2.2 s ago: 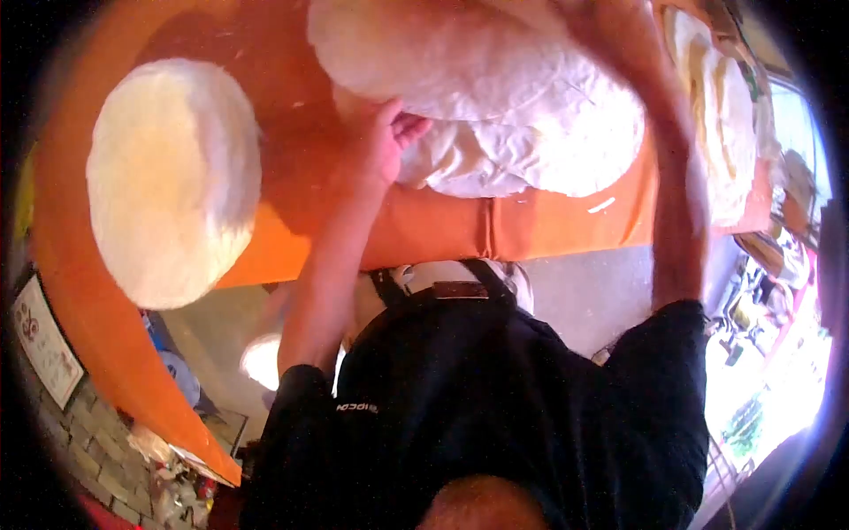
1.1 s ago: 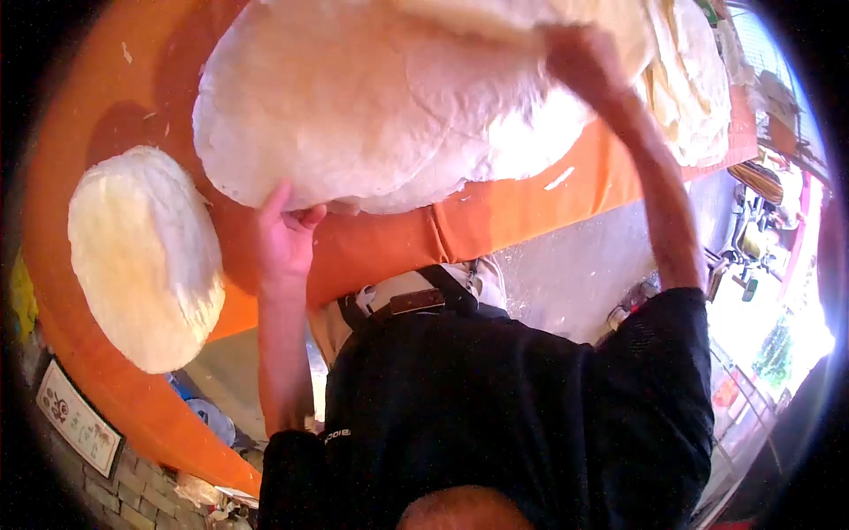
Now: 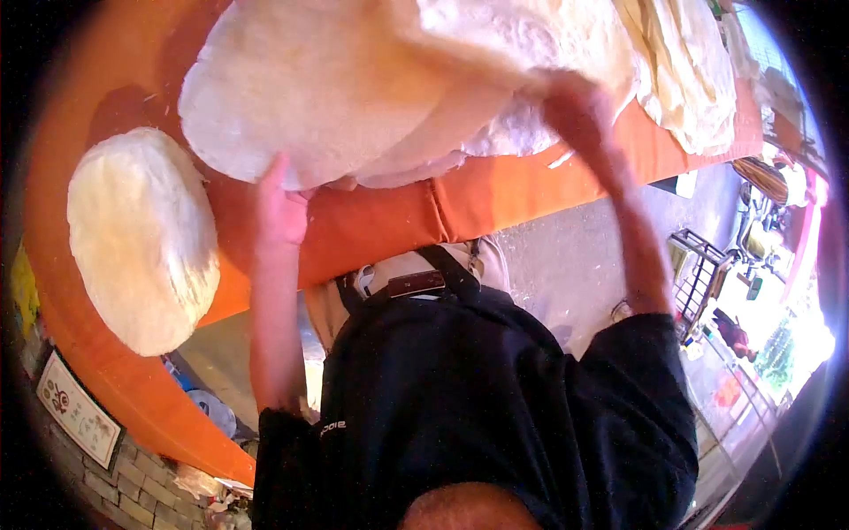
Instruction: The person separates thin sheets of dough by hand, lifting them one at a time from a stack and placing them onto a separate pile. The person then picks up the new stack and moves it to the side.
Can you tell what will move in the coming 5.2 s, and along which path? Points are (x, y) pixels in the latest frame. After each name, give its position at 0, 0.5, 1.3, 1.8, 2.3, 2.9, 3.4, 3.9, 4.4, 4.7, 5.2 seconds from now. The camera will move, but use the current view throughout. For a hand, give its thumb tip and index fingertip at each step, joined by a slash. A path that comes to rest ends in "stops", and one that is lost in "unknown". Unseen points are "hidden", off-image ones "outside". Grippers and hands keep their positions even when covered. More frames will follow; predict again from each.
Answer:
stack of thin round dough sheets: (378, 77) (358, 98) (349, 113) (369, 115) (381, 101) (380, 99) (362, 90) (325, 67) (341, 112) (335, 106) (322, 107)
left hand: (284, 155)/(282, 139) (378, 180)/(394, 168) (414, 194)/(408, 188) (380, 195)/(373, 179) (351, 175)/(364, 175) (325, 176)/(341, 149) (324, 155)/(320, 142) (207, 133)/(255, 104) (234, 176)/(240, 164) (234, 160)/(235, 153) (216, 187)/(209, 180)
right hand: (543, 91)/(548, 80) (451, 85)/(462, 83) (345, 214)/(339, 194) outside (416, 148)/(399, 132) (411, 187)/(399, 142) (394, 189)/(384, 136) outside (449, 28)/(458, 33) (428, 20)/(442, 31) outside

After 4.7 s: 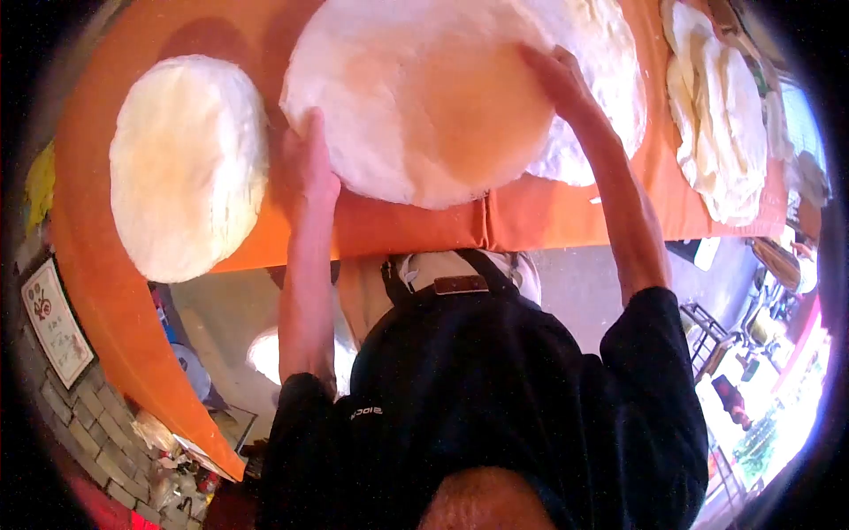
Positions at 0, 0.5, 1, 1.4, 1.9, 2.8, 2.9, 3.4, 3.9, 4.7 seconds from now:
stack of thin round dough sheets: (422, 95) (422, 88) (176, 182) (187, 192) (182, 167) stops
stack of thin round dough sheets: (604, 86) (604, 86) (604, 86) (604, 86) (604, 86) (604, 86) (604, 86) (512, 75) (517, 83) (543, 95)
left hand: (313, 114)/(312, 111) (292, 129)/(284, 124) (136, 246)/(137, 246) (128, 277)/(133, 255) (142, 247)/(149, 233) (274, 244)/(292, 233) (320, 217)/(340, 211) (475, 136)/(480, 137) (495, 137)/(490, 139) (466, 117)/(471, 117)
right hand: (520, 45)/(526, 59) outside (177, 90)/(186, 75) (209, 78)/(216, 70) (203, 90)/(228, 77) (581, 124)/(582, 95) (583, 118)/(577, 92) (584, 114)/(578, 108) (581, 122)/(582, 95) (694, 35)/(692, 28)

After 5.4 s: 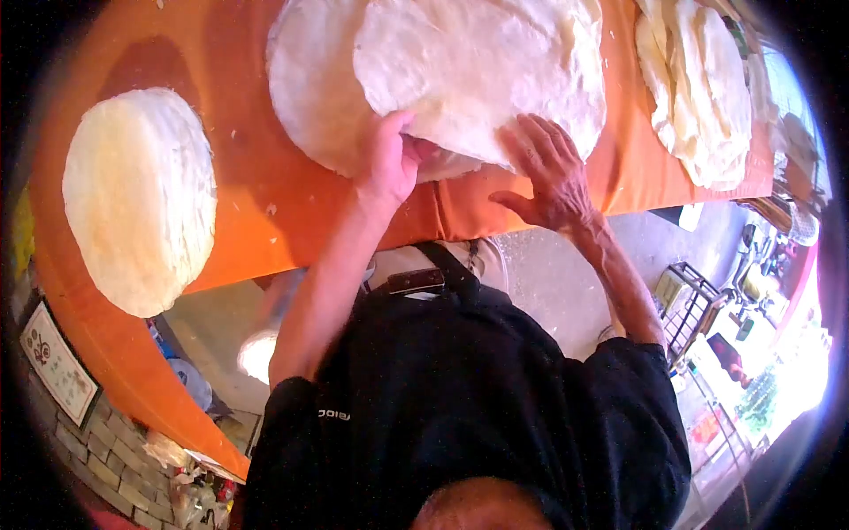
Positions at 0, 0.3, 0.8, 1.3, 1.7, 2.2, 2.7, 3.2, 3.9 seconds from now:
stack of thin round dough sheets: (471, 73) (447, 57) (434, 62) (458, 42) (456, 45) (461, 42) (463, 37) (468, 40) (428, 66)
left hand: (408, 111)/(418, 97) (367, 106)/(379, 106) (398, 81)/(401, 76) (413, 58)/(412, 56) (413, 47)/(409, 45) (440, 54)/(449, 56) (431, 33)/(439, 41) (410, 52)/(413, 56) (412, 62)/(418, 68)
right hand: (517, 167)/(511, 140) (641, 26)/(632, 7) outside (532, 52)/(533, 50) (526, 49)/(518, 41) (467, 66)/(487, 44) outside (508, 58)/(503, 44) (556, 40)/(548, 24)

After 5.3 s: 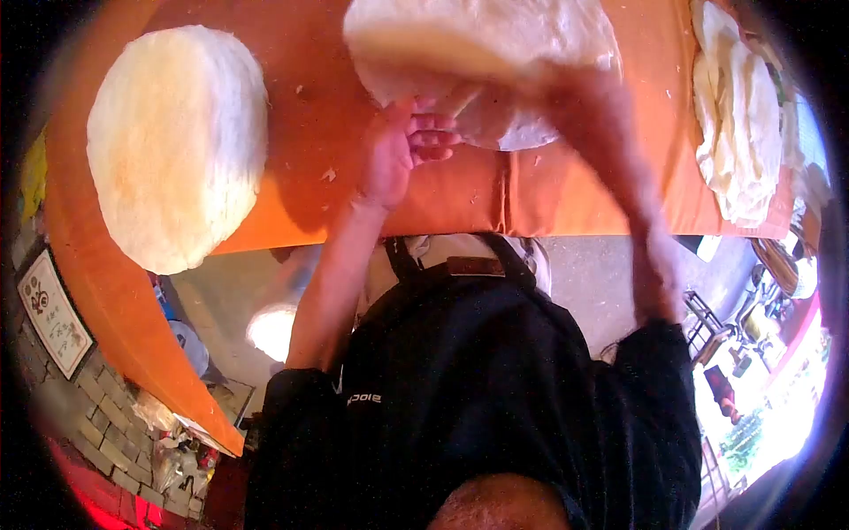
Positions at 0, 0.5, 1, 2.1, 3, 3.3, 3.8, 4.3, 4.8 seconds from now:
stack of thin round dough sheets: (480, 50) (497, 50) (477, 51) (441, 99) (450, 73) (180, 138) (182, 183) (175, 210) (170, 166)
left hand: (402, 103)/(432, 106) (387, 112)/(384, 108) (392, 94)/(414, 86) (281, 103)/(311, 73) (274, 114)/(277, 95) (91, 237)/(88, 219) (139, 244)/(136, 244) (119, 196)/(98, 189) (133, 143)/(110, 118)
right hand: (561, 97)/(558, 80) (548, 81)/(538, 67) (468, 110)/(473, 103) (552, 73)/(544, 50) outside outside (175, 81)/(188, 47) (187, 175)/(157, 137) (183, 186)/(158, 135)

